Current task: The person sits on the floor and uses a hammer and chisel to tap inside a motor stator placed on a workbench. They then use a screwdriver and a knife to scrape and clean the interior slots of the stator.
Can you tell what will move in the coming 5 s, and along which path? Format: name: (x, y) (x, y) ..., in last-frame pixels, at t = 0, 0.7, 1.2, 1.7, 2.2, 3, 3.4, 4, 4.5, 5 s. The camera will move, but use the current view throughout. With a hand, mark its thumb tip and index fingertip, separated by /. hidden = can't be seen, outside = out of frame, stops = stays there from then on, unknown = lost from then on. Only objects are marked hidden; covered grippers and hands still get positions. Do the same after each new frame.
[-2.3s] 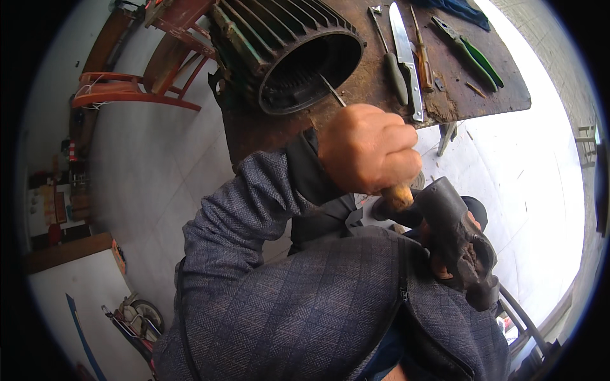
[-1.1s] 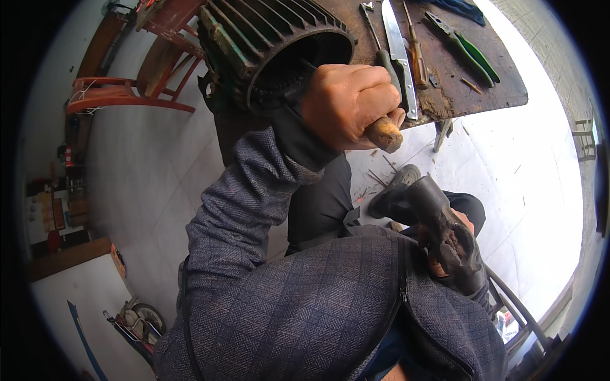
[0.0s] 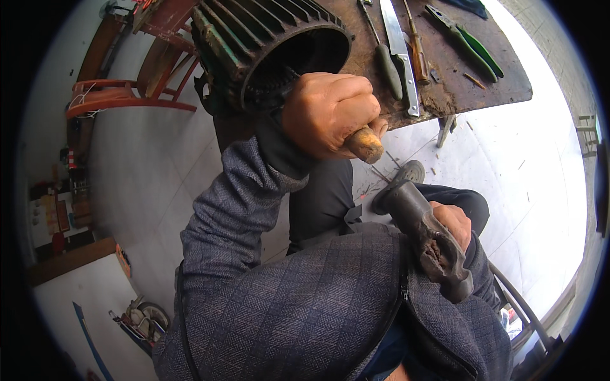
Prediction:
wooden-handled chisel: (351, 132) (344, 86) (353, 95) (369, 120) (356, 84) (366, 176) (358, 178) (340, 162) (352, 157) (353, 156)
ball-peen hammer with black grip: (434, 243) (462, 247) (506, 240) (478, 210) (459, 162) (489, 233) (452, 225) (439, 223) (431, 219) (405, 231)
left hand: (379, 125)/(361, 117) (367, 80)/(346, 81) (384, 94)/(360, 88) (393, 117)/(379, 102) (387, 85)/(360, 79) (404, 182)/(390, 174) (387, 193)/(374, 180) (370, 159)/(364, 146) (375, 153)/(364, 144) (371, 158)/(365, 151)
right hand: (408, 253)/(418, 226) (404, 233)/(422, 204) (464, 272)/(441, 193) (454, 230)/(436, 204) (451, 201)/(429, 179) (447, 243)/(444, 224) (417, 243)/(429, 227) (411, 238)/(419, 212) (408, 235)/(419, 217) (400, 247)/(412, 215)

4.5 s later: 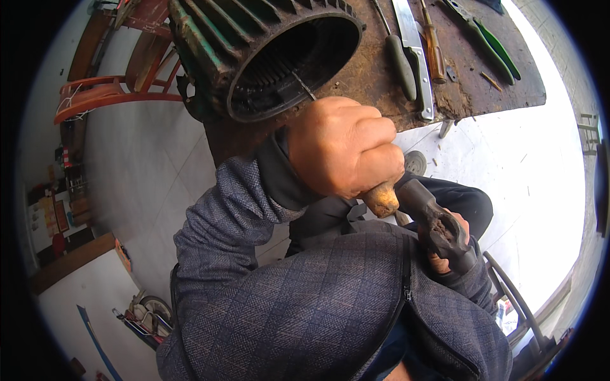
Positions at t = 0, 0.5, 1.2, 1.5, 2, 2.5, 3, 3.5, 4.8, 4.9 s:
wooden-handled chisel: (360, 170) (360, 165) (363, 161) (368, 160) (405, 212) (470, 192) (521, 110) (472, 46) (480, 71) (480, 71)
ball-peen hammer with black grip: (438, 227) (413, 244) (448, 242) (468, 207) (476, 204) (533, 179) (523, 54) (459, 22) (484, 64) (484, 64)
gray-handled metal scraper tool: (393, 42) (393, 42) (393, 42) (393, 42) (393, 42) (393, 42) (393, 42) (393, 42) (378, 138) (373, 141)
left hand: (386, 163)/(376, 157) (381, 168)/(375, 161) (383, 166)/(374, 159) (394, 159)/(376, 147) (432, 245)/(432, 238) (474, 261)/(494, 273) (369, 112)/(352, 60) (347, 100)/(312, 50) (425, 192)/(450, 191) (429, 179)/(458, 172)
right hand: (413, 243)/(426, 224) (406, 260)/(419, 223) (425, 242)/(439, 225) (438, 230)/(444, 209) (462, 231)/(450, 207) (481, 235)/(465, 197) (517, 85)/(518, 81) (471, 42)/(480, 35) (444, 229)/(439, 190) (431, 214)/(428, 175)

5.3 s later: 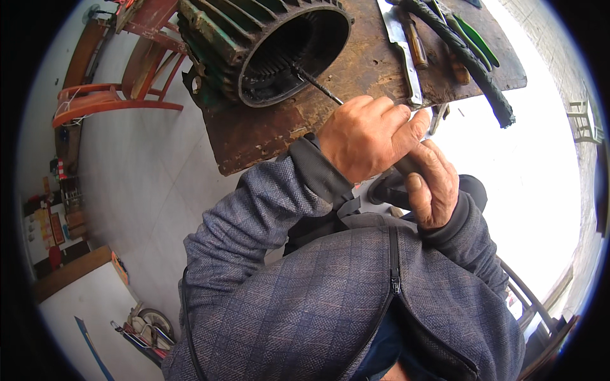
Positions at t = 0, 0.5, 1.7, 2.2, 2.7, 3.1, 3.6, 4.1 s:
ball-peen hammer with black grip: (457, 48) (457, 48) (482, 40) (424, 210) (409, 223) (415, 219) (385, 186) (389, 161)
gray-handled metal scraper tool: (345, 107) (344, 102) (343, 111) (351, 116) (354, 118) (349, 112) (325, 93) (323, 80)
left hand: (406, 141)/(428, 112) (405, 136)/(426, 113) (378, 127)/(400, 111) (371, 119)/(409, 103) (363, 114)/(399, 97) (360, 106)/(401, 91) (343, 88)/(379, 71) (351, 78)/(361, 66)
right hand: (412, 178)/(403, 140) (408, 174)/(401, 137) (477, 62)/(478, 36) (406, 185)/(416, 179) (390, 190)/(407, 190) (393, 191)/(409, 190) (374, 180)/(386, 175) (373, 170)/(376, 160)

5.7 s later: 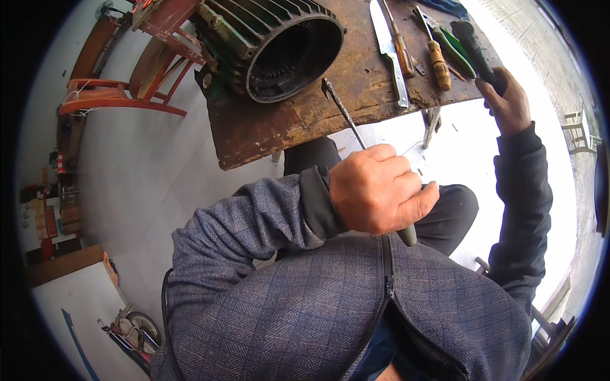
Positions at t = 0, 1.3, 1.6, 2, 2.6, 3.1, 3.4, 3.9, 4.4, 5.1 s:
green finned motor stator: (270, 46) (270, 46) (266, 54) (268, 58) (295, 66) (296, 69) (293, 73) (295, 73) (299, 68) (301, 70)
ball-peen hammer with black grip: (480, 59) (506, 113) stops
gray-handled metal scraper tool: (367, 154) (451, 103) (385, 30) (363, 53) (475, 181) (394, 159) (389, 149) (378, 133) (347, 91) (332, 88)
left hand: (413, 200)/(434, 185) (235, 55)/(173, 20) (184, 12)/(204, 9) (198, 18)/(212, 19) outside outside outside outside outside outside
right hand: (480, 82)/(484, 77) (428, 125)/(421, 111) (366, 27)/(359, 17) (362, 26)/(348, 24) (468, 188)/(464, 158) (429, 197)/(417, 166) (422, 184)/(409, 153) (411, 168)/(397, 134) (372, 117)/(354, 87) (354, 117)/(338, 86)

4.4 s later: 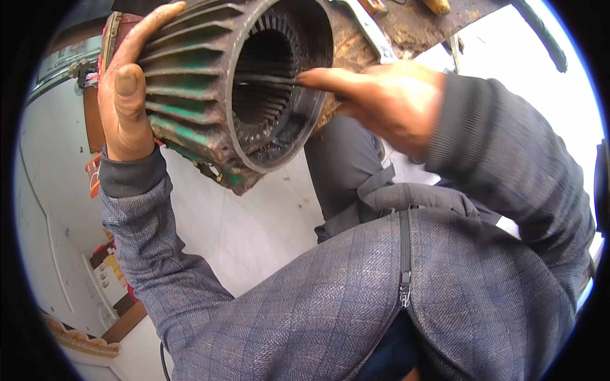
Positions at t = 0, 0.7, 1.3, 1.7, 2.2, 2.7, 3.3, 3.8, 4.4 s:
gray-handled metal scraper tool: (303, 81) (289, 83) (351, 113) (395, 118) (313, 104) (394, 144) (370, 134) (293, 100) (351, 122)
left hand: (121, 80)/(175, 8) (121, 74)/(175, 6) (137, 65)/(177, 8) (117, 86)/(175, 9) (127, 78)/(173, 11) (128, 80)/(174, 10) (129, 95)/(179, 7) (117, 106)/(177, 10) (131, 155)/(179, 9)
right hand: (353, 99)/(310, 71) (334, 104)/(296, 75) (396, 151)/(362, 113) (437, 151)/(404, 111) (360, 130)/(326, 94) (437, 177)/(411, 136) (418, 170)/(389, 133) (348, 133)/(315, 97) (403, 154)/(367, 117)

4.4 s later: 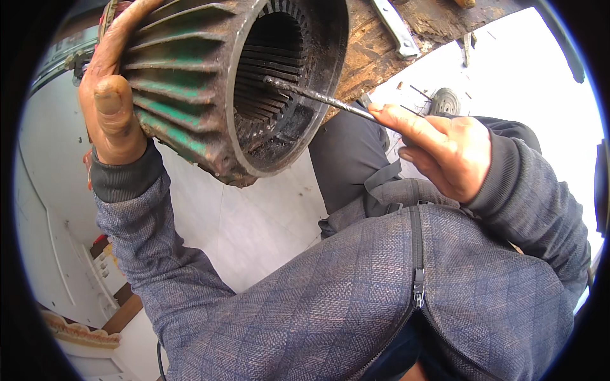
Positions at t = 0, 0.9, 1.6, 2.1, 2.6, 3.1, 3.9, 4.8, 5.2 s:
green finned motor stator: (234, 84) (235, 84) (229, 80) (235, 76) (236, 79) (235, 83) (238, 83) (247, 75) (232, 87)
gray-handled metal scraper tool: (362, 113) (364, 109) (260, 77) (300, 86) (343, 100) (350, 111) (372, 131) (375, 132) (376, 135)
left hand: (110, 163)/outside (95, 133)/outside (95, 86)/outside (102, 92)/(160, 4) (93, 112)/outside (95, 126)/(153, 5) (92, 98)/outside (85, 156)/outside (71, 95)/(146, 6)
right hand: (415, 150)/(380, 109) (401, 136)/(376, 100) (326, 93)/(280, 63) (362, 111)/(310, 77) (419, 134)/(363, 92) (429, 149)/(388, 111) (434, 179)/(398, 134) (424, 182)/(395, 134) (424, 182)/(396, 137)

